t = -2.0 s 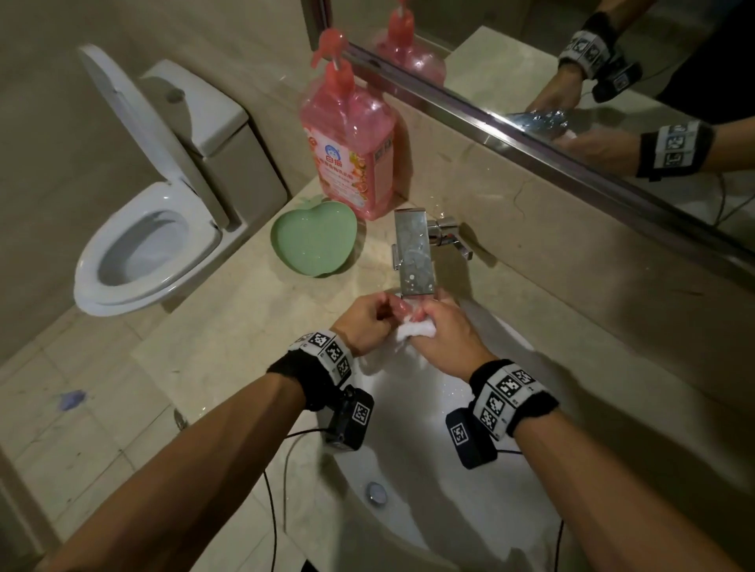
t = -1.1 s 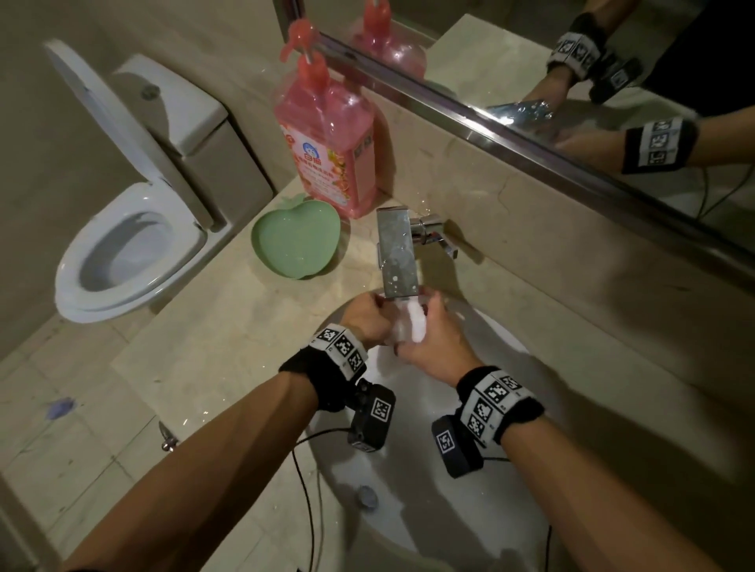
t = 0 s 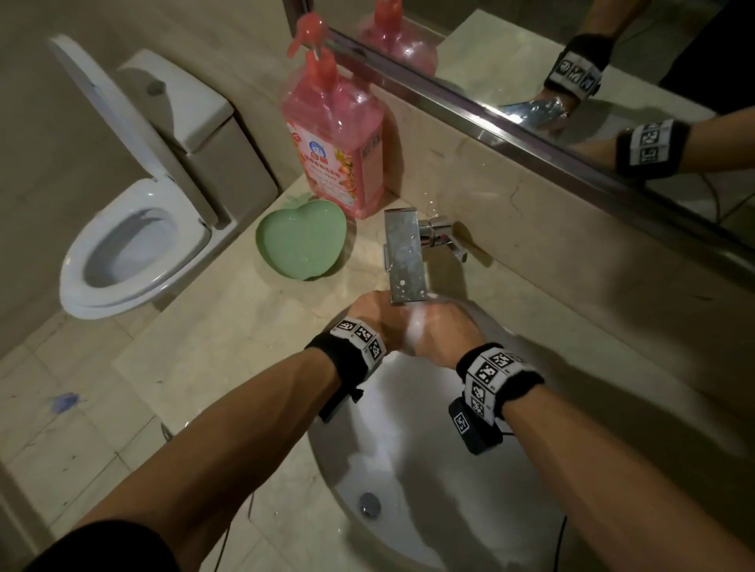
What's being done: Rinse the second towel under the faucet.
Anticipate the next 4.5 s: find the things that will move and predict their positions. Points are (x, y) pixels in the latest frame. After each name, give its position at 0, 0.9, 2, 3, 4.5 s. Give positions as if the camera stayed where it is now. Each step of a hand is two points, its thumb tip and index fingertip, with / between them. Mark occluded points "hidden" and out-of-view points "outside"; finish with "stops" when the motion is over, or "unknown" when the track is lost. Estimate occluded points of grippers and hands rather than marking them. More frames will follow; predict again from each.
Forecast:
small white towel: (415, 327) (394, 330) (409, 329) (419, 331) (404, 339)
left hand: (395, 322)/(390, 309) (399, 321)/(388, 318) (373, 313)/(384, 292) (402, 356)/(400, 339) (401, 347)/(398, 293)
right hand: (404, 338)/(408, 321) (401, 309)/(401, 309) (440, 318)/(440, 280) (424, 343)/(421, 318) (404, 340)/(399, 310)

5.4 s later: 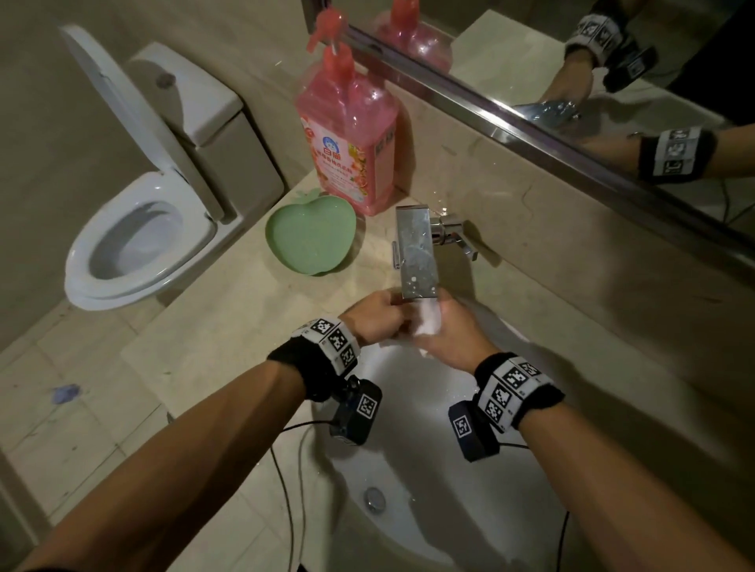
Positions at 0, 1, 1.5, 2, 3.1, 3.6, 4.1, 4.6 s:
small white towel: (423, 320) (420, 319) (418, 319) (418, 320) (430, 321) (420, 318) (409, 311) (416, 318)
left hand: (418, 314)/(420, 314) (415, 323)/(406, 319) (427, 335)/(420, 311) (412, 334)/(417, 307) (419, 336)/(415, 315) (416, 323)/(414, 290) (401, 349)/(410, 309) (414, 341)/(417, 310)
right hand: (404, 337)/(415, 295) (408, 340)/(415, 328) (423, 328)/(412, 315) (418, 336)/(430, 312) (457, 315)/(432, 303) (424, 338)/(422, 303) (398, 324)/(390, 302) (415, 337)/(413, 318)

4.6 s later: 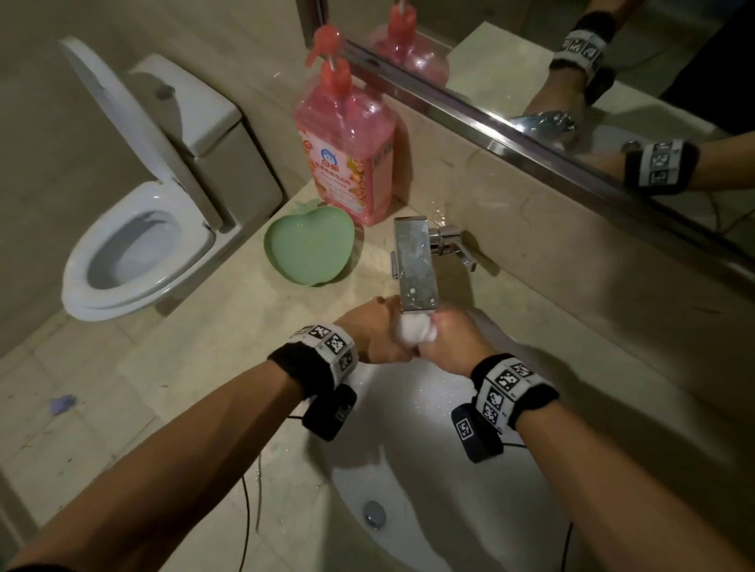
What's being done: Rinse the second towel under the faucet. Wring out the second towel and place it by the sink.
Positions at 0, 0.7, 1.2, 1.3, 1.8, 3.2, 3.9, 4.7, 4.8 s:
small white towel: (415, 328) (433, 311) (422, 385) (426, 400) (430, 395) (408, 431) (425, 414) (447, 438) (437, 441)
left hand: (413, 352)/(417, 320) (427, 351)/(428, 302) (380, 376)/(404, 342) (385, 376)/(414, 346) (403, 389)/(395, 382) (384, 433)/(393, 422) (402, 441)/(409, 384) (408, 422)/(428, 394) (404, 433)/(420, 409)
right hand: (414, 348)/(412, 328) (442, 319)/(465, 272) (400, 405)/(401, 374) (396, 425)/(397, 388) (429, 417)/(437, 389) (394, 464)/(410, 447) (412, 435)/(422, 412) (410, 483)/(435, 458) (408, 476)/(429, 458)

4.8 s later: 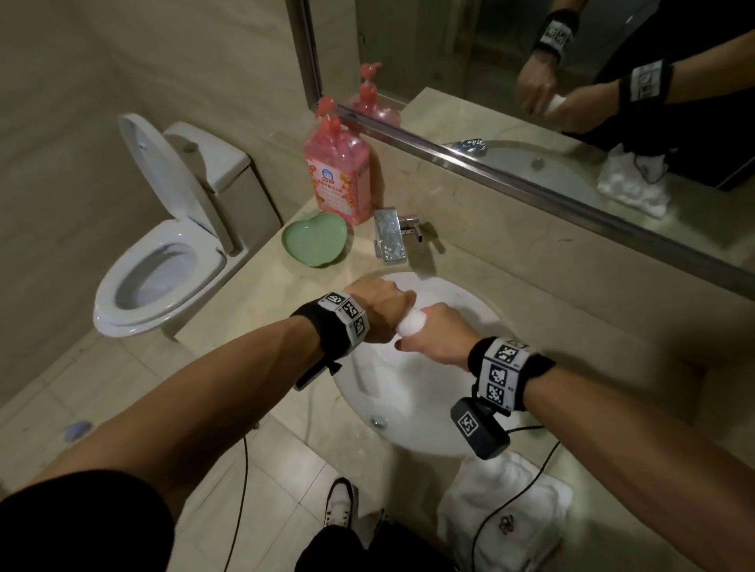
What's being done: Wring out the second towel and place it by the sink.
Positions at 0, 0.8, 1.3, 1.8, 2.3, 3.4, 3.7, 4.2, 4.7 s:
small white towel: (412, 322) (395, 321) (399, 317) (403, 332) (399, 284) (373, 311) (391, 310) (413, 325) (482, 438)
left hand: (391, 319)/(400, 307) (380, 330)/(383, 319) (383, 304)/(386, 293) (393, 342)/(394, 337) (384, 302)/(380, 292) (381, 320)/(354, 312) (379, 306)/(383, 282) (401, 280)/(393, 308) (464, 410)/(450, 409)
right hand: (396, 343)/(409, 336) (378, 341)/(393, 318) (385, 342)/(397, 335) (405, 340)/(411, 329) (401, 305)/(403, 270) (371, 302)/(395, 280) (394, 302)/(414, 282) (430, 323)/(455, 292) (522, 451)/(528, 424)

